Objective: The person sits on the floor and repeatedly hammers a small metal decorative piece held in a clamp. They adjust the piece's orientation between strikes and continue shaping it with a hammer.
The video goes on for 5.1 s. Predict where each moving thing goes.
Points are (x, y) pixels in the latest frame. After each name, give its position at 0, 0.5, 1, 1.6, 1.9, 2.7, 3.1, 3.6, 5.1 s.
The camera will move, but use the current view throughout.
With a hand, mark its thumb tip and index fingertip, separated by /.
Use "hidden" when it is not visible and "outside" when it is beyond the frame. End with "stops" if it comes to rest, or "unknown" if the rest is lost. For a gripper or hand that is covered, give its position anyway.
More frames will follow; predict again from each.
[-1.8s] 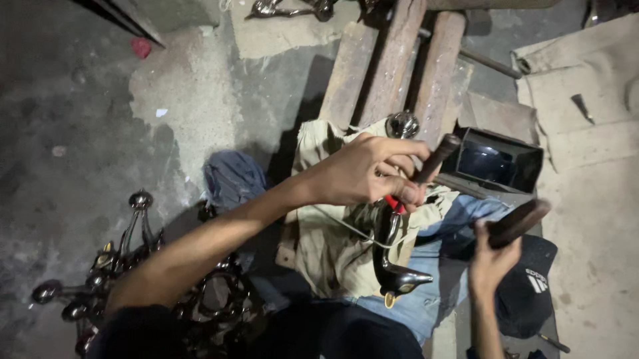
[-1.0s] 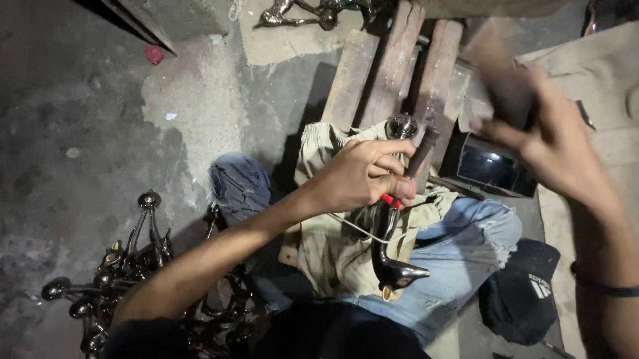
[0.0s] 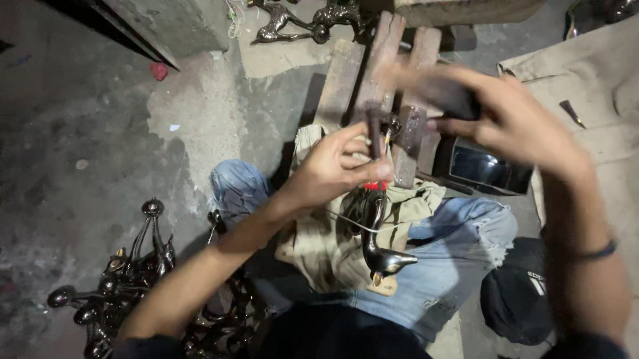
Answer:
wooden mallet block: (434, 90) (487, 135) (516, 175) (509, 215) (573, 208) (487, 110) (419, 99) (385, 71) (545, 163)
metal chisel with red tip: (376, 148) (416, 160) (435, 180) (436, 202) (432, 197) (394, 165) (372, 157) (360, 165) (416, 172)
left hand: (391, 169)/(392, 149) (407, 180)/(419, 147) (408, 193)/(438, 167) (408, 202)/(443, 203) (405, 197)/(438, 191) (384, 178)/(397, 149) (383, 176)/(381, 164) (372, 180)/(368, 171) (400, 192)/(418, 159)
right hand: (441, 130)/(436, 80) (475, 158)/(494, 119) (459, 193)/(488, 161) (489, 225)/(541, 186) (513, 219)/(567, 192) (469, 145)/(470, 76) (454, 118)/(425, 59) (431, 105)/(394, 61) (496, 165)/(525, 147)

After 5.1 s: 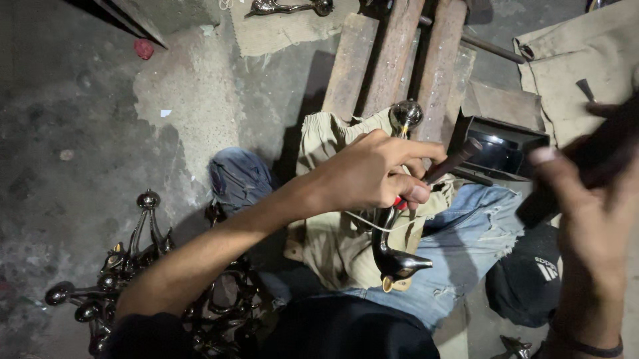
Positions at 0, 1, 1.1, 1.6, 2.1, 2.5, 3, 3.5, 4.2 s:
wooden mallet block: (589, 160) (591, 234) (579, 243) (596, 218) (497, 160) (478, 120) (443, 83) (400, 67) (527, 212)
metal chisel with red tip: (443, 170) (454, 204) (453, 208) (431, 202) (418, 188) (409, 173) (381, 165) (363, 165) (409, 164)
left hand: (427, 193)/(445, 154) (421, 203)/(461, 195) (419, 206)/(455, 203) (399, 203)/(426, 205) (397, 190)/(412, 190) (391, 188)/(403, 189) (388, 182)/(393, 180) (382, 182)/(379, 173) (414, 195)/(416, 167)
right hand: (531, 161)/(565, 141) (539, 240)/(584, 224) (555, 234)/(582, 215) (575, 194)/(576, 200) (538, 185)/(504, 120) (486, 159)/(470, 87) (472, 112)/(436, 56) (440, 86)/(394, 32) (496, 193)/(516, 198)

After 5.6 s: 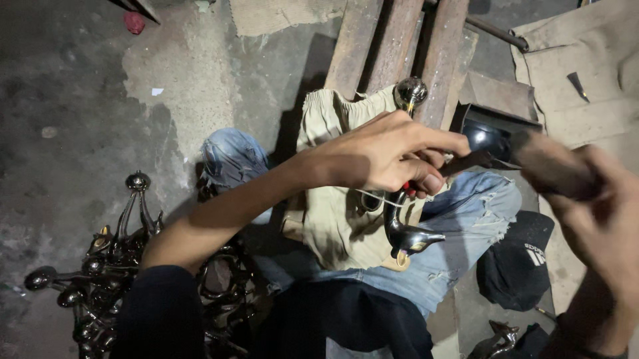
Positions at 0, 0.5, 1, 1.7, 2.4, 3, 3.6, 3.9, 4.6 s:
wooden mallet block: (557, 168) (613, 213) (621, 194) (554, 137) (481, 85) (492, 219) (491, 207) (495, 205) (563, 188)
metal chisel with red tip: (454, 167) (461, 193) (445, 194) (427, 166) (403, 148) (373, 179) (424, 298) hidden hidden
left hand: (418, 166)/(461, 151) (425, 182)/(462, 189) (409, 188)/(448, 189) (412, 173)/(432, 164) (400, 164)/(409, 158) (376, 203)/(382, 191) (390, 306)/(398, 289) outside (614, 350)/outside
right hand: (547, 184)/(570, 161) (571, 209)/(597, 195) (586, 211)/(594, 186) (551, 166)/(553, 130) (508, 112)/(488, 66) (427, 241)/(441, 226) (423, 235)/(433, 217) (428, 235)/(440, 213) (505, 191)/(521, 191)

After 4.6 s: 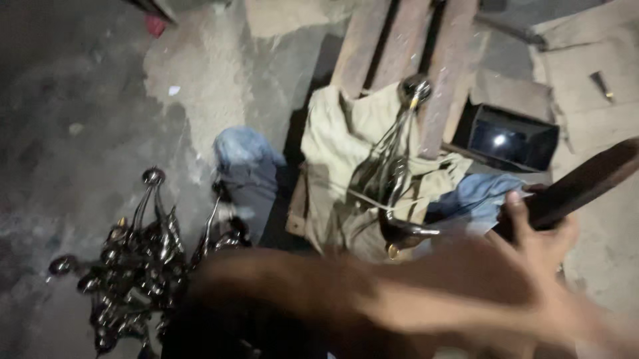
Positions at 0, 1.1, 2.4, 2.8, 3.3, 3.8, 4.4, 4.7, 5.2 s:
wooden mallet block: (574, 189) (504, 78) (580, 99) (630, 186) (556, 185) (613, 234) (616, 207) (528, 171) (480, 131)
metal chisel with red tip: hidden (401, 149) (404, 148) (442, 157) (455, 178) (456, 205) (439, 192) (425, 175) (404, 156)
left hand: (601, 350)/outside (398, 165)/(405, 164) (406, 175)/(411, 155) (410, 169)/(438, 149) (421, 173)/(451, 168) (404, 182)/(457, 191) (393, 181)/(433, 184) (406, 180)/(431, 164) (401, 168)/(411, 161)
right hand: (512, 192)/(530, 192) (510, 124)/(515, 88) (509, 152)/(534, 118) (562, 210)/(591, 171) (569, 223)/(602, 170) (562, 226)/(581, 216) (577, 218)/(586, 199) (554, 192)/(553, 161) (536, 158)/(513, 101)

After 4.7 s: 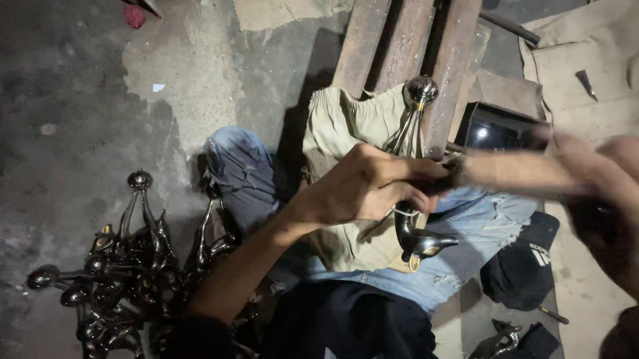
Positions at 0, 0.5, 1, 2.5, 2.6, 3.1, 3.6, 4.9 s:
wooden mallet block: (534, 175) (491, 136) hidden (503, 241) (486, 227) (478, 221) (561, 168) (435, 83)
metal chisel with red tip: (439, 182) (419, 165) (460, 177) (375, 173) (371, 183) (360, 206) (388, 159) (379, 162)
left hand: (419, 187)/(445, 172) (417, 177)/(426, 170) (425, 178)/(457, 166) (381, 192)/(390, 180) (360, 203)/(373, 193) (355, 216)/(360, 203) (397, 182)/(402, 169) (394, 180)/(387, 171)
right hand: (561, 196)/(559, 165) (547, 164)/(526, 107) (570, 174)/(582, 158) (450, 261)/(471, 222) (435, 254)/(457, 220) (433, 248)/(451, 215) (523, 195)/(549, 159) (492, 96)/(427, 35)

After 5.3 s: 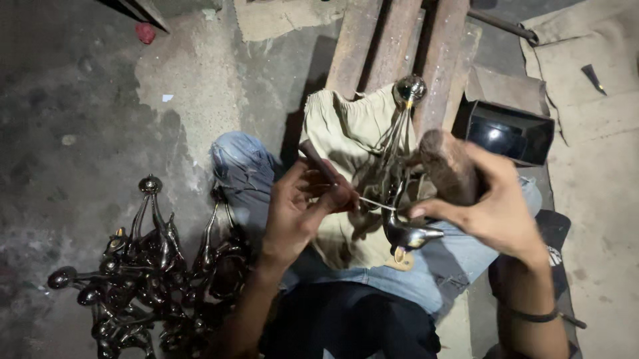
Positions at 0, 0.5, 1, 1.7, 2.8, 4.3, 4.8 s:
wooden mallet block: (449, 170) (430, 193) (528, 200) (511, 139) (495, 98) (508, 215) (545, 123)
metal chisel with red tip: (326, 171) (323, 176) (390, 176) (420, 168) (375, 172) (420, 213) (359, 170)
left hand: (344, 191)/(342, 177) (343, 190)/(342, 178) (393, 190)/(405, 173) (404, 181)/(426, 165) (386, 186)/(391, 175) (399, 200)/(432, 206) (370, 184)/(372, 177)
right hand: (414, 214)/(421, 161) (407, 203)/(409, 172) (502, 177)/(531, 176) (539, 160)/(544, 122) (503, 140)/(481, 75) (535, 236)/(541, 177) (503, 158)/(539, 103)

